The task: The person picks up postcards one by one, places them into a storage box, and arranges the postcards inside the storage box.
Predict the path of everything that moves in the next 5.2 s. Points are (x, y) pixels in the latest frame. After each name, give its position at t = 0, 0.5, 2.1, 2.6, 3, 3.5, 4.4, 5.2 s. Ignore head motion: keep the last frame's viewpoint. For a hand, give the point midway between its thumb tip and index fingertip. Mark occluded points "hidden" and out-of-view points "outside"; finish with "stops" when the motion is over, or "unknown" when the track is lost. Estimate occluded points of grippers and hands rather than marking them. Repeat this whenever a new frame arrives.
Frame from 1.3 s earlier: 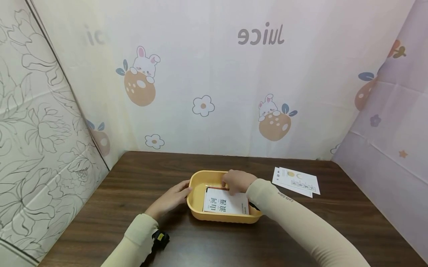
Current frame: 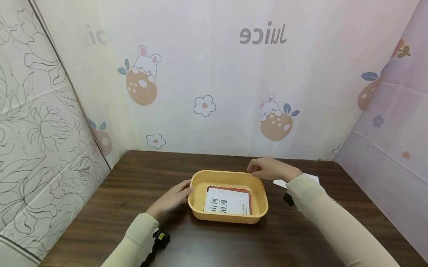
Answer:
white postcard with yellow sun and moon: (310, 179) (310, 179) (297, 181) (299, 184) (300, 185) (299, 184) (296, 176) (287, 168)
right hand: (257, 175) (280, 177) (306, 178) (307, 179) (307, 179) (308, 177) (307, 162) (296, 156)

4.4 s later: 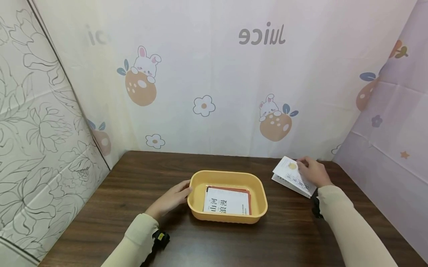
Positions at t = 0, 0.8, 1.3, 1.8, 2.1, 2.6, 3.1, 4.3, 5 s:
white postcard with yellow sun and moon: (295, 176) (286, 168) (276, 167) (261, 173) (252, 176) (239, 180) (231, 187) (226, 196) (226, 200)
right hand: (306, 162) (295, 156) (284, 155) (265, 161) (256, 164) (243, 168) (235, 175) (232, 189) (231, 194)

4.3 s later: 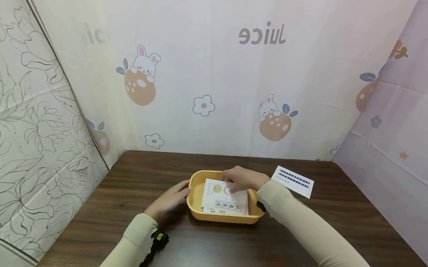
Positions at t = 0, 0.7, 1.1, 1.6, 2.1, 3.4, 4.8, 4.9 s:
right hand: (231, 189) (230, 194) (231, 194) (234, 191) (239, 184) (283, 175) (306, 183) (307, 183)

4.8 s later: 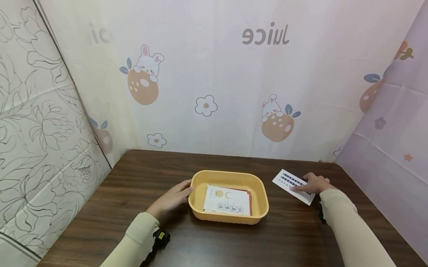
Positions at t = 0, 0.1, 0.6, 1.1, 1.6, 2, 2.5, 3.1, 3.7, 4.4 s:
white postcard with blue text stripes: (295, 187) (295, 187) (296, 187) (296, 187) (293, 183) (289, 180) (281, 173) (267, 169) (249, 173) (232, 185)
right hand: (309, 184) (309, 184) (308, 185) (309, 184) (312, 176) (308, 170) (299, 162) (283, 156) (262, 161) (244, 173)

